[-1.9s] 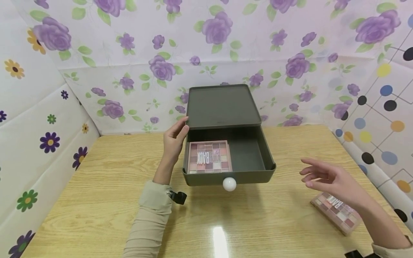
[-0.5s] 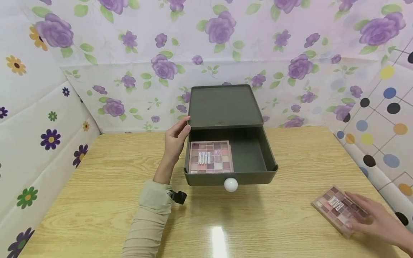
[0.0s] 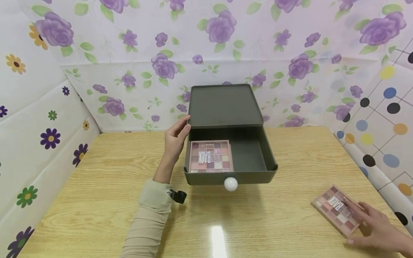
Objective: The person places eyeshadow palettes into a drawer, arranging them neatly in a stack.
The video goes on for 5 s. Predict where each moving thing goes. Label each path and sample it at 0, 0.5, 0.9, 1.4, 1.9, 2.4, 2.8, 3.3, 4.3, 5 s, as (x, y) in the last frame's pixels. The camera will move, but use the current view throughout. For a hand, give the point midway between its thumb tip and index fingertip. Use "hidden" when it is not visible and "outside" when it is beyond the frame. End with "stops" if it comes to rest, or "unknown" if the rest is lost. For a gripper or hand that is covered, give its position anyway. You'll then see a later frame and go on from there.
pink eyeshadow palette: (338, 210) (338, 208) (337, 207) (335, 201) (335, 193) (333, 185) (330, 177) (328, 163) (302, 142) (276, 133)
right hand: (340, 212) (338, 210) (337, 209) (336, 203) (335, 197) (334, 189) (333, 181) (330, 172) (307, 153) (282, 144)

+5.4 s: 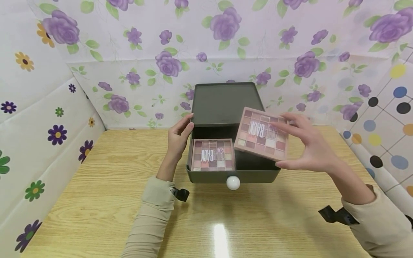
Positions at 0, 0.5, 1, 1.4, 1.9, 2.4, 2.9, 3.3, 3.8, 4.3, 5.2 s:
pink eyeshadow palette: (262, 135) (245, 138) (228, 143) (221, 148) (214, 150) stops
right hand: (269, 145) (252, 146) (237, 149) (230, 152) (222, 153) (221, 155) (221, 154) (227, 152) (237, 164) (232, 183) (230, 181)

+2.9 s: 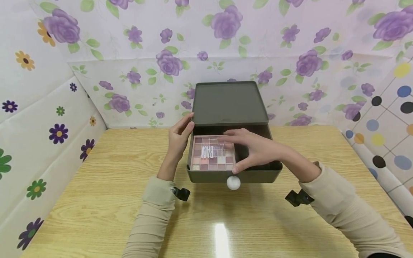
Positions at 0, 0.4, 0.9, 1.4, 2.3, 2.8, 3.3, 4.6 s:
dark green drawer with white knob: (234, 158) (234, 158) (234, 158) (234, 156) (234, 155) (234, 152) (232, 145) hidden
right hand: (222, 153) (227, 152) (238, 164) (232, 183) (231, 181) (230, 177) (229, 168) unknown

